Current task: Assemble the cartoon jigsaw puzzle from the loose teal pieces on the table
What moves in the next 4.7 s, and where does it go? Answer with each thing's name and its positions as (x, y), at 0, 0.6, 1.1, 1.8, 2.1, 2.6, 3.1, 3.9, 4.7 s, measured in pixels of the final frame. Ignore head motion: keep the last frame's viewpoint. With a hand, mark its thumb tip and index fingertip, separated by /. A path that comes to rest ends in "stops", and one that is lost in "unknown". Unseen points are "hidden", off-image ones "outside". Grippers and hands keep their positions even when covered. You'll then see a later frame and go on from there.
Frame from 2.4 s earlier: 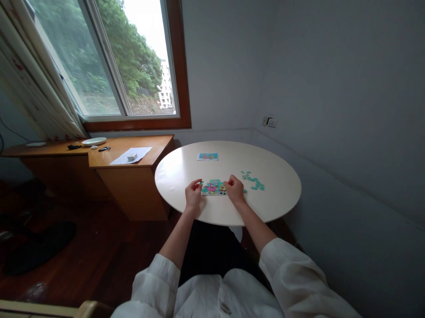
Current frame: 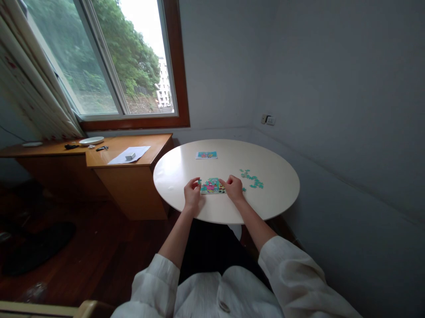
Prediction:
right hand: (218, 177)/(229, 185) (222, 177)/(230, 184) (222, 176)/(227, 181) (230, 175)/(231, 177) stops

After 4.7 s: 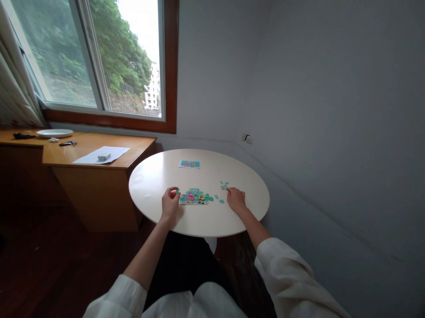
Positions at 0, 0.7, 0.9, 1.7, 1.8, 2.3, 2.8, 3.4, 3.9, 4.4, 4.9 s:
teal jigsaw piece: hidden hidden (237, 196) (236, 195) (235, 195) (235, 195) (235, 195) (241, 192) (241, 189) (207, 186) (204, 189)
right hand: (229, 193)/(224, 189) (236, 190)/(233, 184) (245, 193)/(241, 186) (240, 196)/(235, 196) (237, 196)/(233, 196) (234, 197)/(233, 195) (234, 197)/(235, 195) (239, 191)/(240, 192) (239, 189)/(239, 188) (207, 186)/(206, 186) (204, 189)/(203, 189)

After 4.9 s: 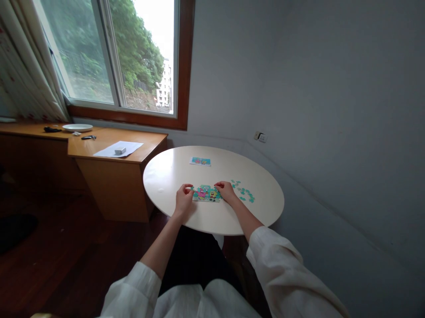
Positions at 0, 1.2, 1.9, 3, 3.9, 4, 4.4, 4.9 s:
teal jigsaw piece: (228, 195) (228, 195) (228, 195) (228, 195) (230, 194) (231, 193) (235, 189) (235, 187)
right hand: (215, 186)/(214, 186) (216, 189)/(217, 186) (223, 191)/(215, 191) (231, 194)/(228, 193) (231, 194)/(231, 195) (232, 193)/(231, 194) (235, 191)/(234, 190) (237, 191)/(233, 187)

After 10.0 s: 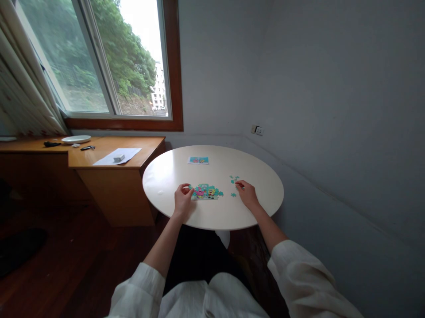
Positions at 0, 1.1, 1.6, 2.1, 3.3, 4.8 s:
teal jigsaw piece: (235, 182) (230, 180) (195, 178) (193, 183) (195, 184) (198, 185)
left hand: (195, 188)/(191, 185) (203, 197)/(207, 192) (207, 202)/(211, 198) (208, 203)/(210, 199) (208, 202)/(210, 199) (200, 191)/(196, 187)
right hand: (236, 185)/(234, 184) (234, 183)/(230, 181) (198, 176)/(198, 176) (198, 182)/(198, 182) (200, 185)/(200, 180) (230, 181)/(229, 179)

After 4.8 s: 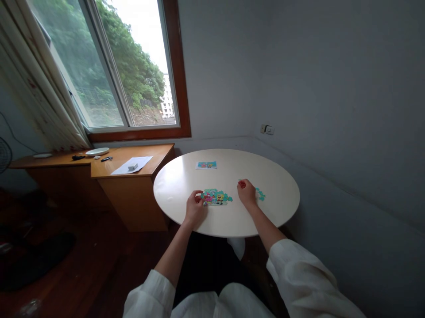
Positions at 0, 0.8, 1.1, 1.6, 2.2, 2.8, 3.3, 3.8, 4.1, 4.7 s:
right hand: (239, 185)/(238, 184) (240, 185)/(238, 184) (242, 184)/(242, 183) (245, 183)/(248, 185) (245, 184)/(250, 189) (242, 181)/(246, 185) (242, 180)/(247, 186) (237, 182)/(248, 190) (237, 181)/(248, 190) (234, 185)/(233, 187)

